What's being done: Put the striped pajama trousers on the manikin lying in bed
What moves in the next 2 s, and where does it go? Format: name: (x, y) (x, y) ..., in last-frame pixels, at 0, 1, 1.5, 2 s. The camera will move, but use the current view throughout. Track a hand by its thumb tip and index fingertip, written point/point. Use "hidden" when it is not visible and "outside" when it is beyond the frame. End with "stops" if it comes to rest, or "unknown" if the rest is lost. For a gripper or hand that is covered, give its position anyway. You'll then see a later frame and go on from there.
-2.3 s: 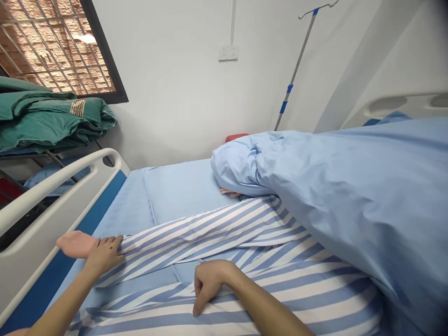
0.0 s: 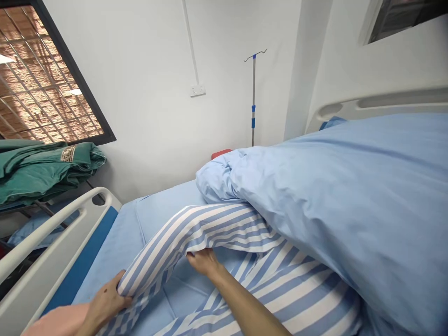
manikin's right leg in striped pajamas: (183, 231) (183, 224) (170, 238) (180, 222)
left hand: (124, 294)/(126, 270) (110, 282)/(116, 258) (79, 267)/(98, 244) (110, 280)/(116, 256)

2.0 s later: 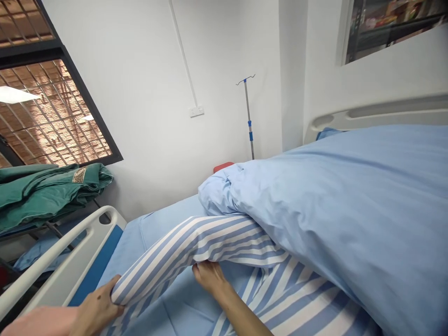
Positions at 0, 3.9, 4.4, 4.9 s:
manikin's right leg in striped pajamas: (183, 240) (162, 270) (166, 282) (169, 290)
left hand: (114, 303)/(121, 278) (94, 318)/(107, 293) (107, 324)/(124, 295) (107, 335)/(122, 308)

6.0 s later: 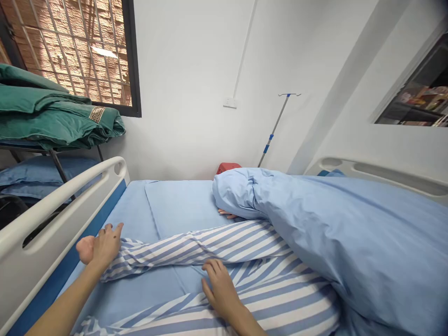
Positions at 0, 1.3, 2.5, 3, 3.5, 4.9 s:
left hand: (118, 236)/(122, 225) outside/(133, 324) outside/(131, 322) outside/(132, 323) outside/(133, 322) outside/(131, 323)
right hand: (207, 280)/(201, 272) (226, 313)/(225, 316) stops

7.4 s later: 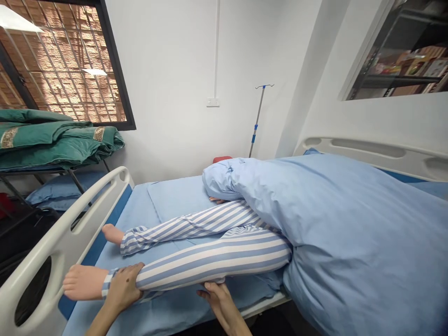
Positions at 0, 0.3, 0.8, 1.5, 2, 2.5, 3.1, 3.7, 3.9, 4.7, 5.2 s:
manikin's left leg in striped pajamas: (190, 264) (213, 249) (211, 256) (189, 275) (196, 267) (213, 252) (201, 264) (191, 277) (194, 267) (211, 253) (197, 260)
left hand: (135, 288)/(144, 266) (168, 286)/(171, 271) (168, 288)/(171, 268) (123, 296)/(137, 274) (133, 293)/(145, 270) (170, 286)/(173, 268) (143, 286)/(152, 266) (123, 297)/(139, 274) (135, 289)/(146, 267) (169, 283)/(172, 264) (134, 276)/(145, 258)
right hand: (208, 283)/(208, 274) (227, 272)/(225, 257) (228, 275)/(226, 261) (208, 289)/(205, 289) (218, 287)/(217, 284) (230, 275)/(226, 260) (221, 281)/(219, 276) (212, 292)/(210, 288) (223, 287)/(220, 282) (230, 274)/(227, 261) (217, 279)/(215, 273)

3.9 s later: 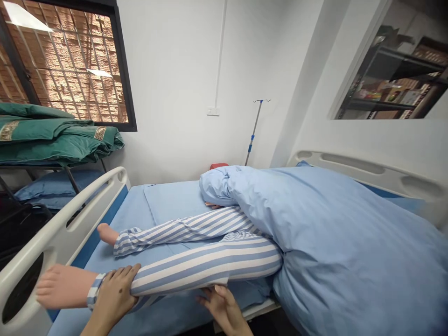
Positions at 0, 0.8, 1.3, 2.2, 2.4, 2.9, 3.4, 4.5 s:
manikin's left leg in striped pajamas: (189, 268) (206, 255) (192, 262) (185, 272) (183, 273) (185, 274) (184, 280) (187, 280)
left hand: (129, 288)/(141, 267) (162, 284)/(166, 265) (129, 275)/(141, 257) (115, 285)/(131, 268) (116, 288)/(131, 271) (112, 288)/(129, 272) (116, 293)/(132, 277) (120, 294)/(132, 277)
right hand: (217, 288)/(214, 282) (224, 275)/(222, 263) (211, 280)/(209, 274) (200, 285)/(198, 284) (201, 286)/(201, 287) (194, 285)/(194, 283) (192, 287)/(192, 288) (175, 323)/(174, 315)

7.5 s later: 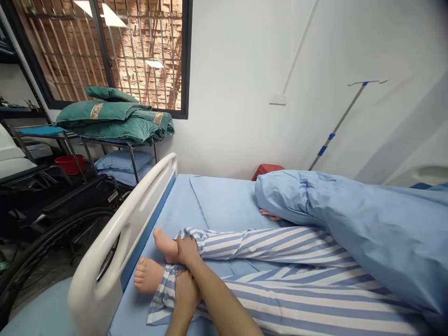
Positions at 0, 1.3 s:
left hand: (200, 279)/(202, 282) (187, 261)/(185, 259)

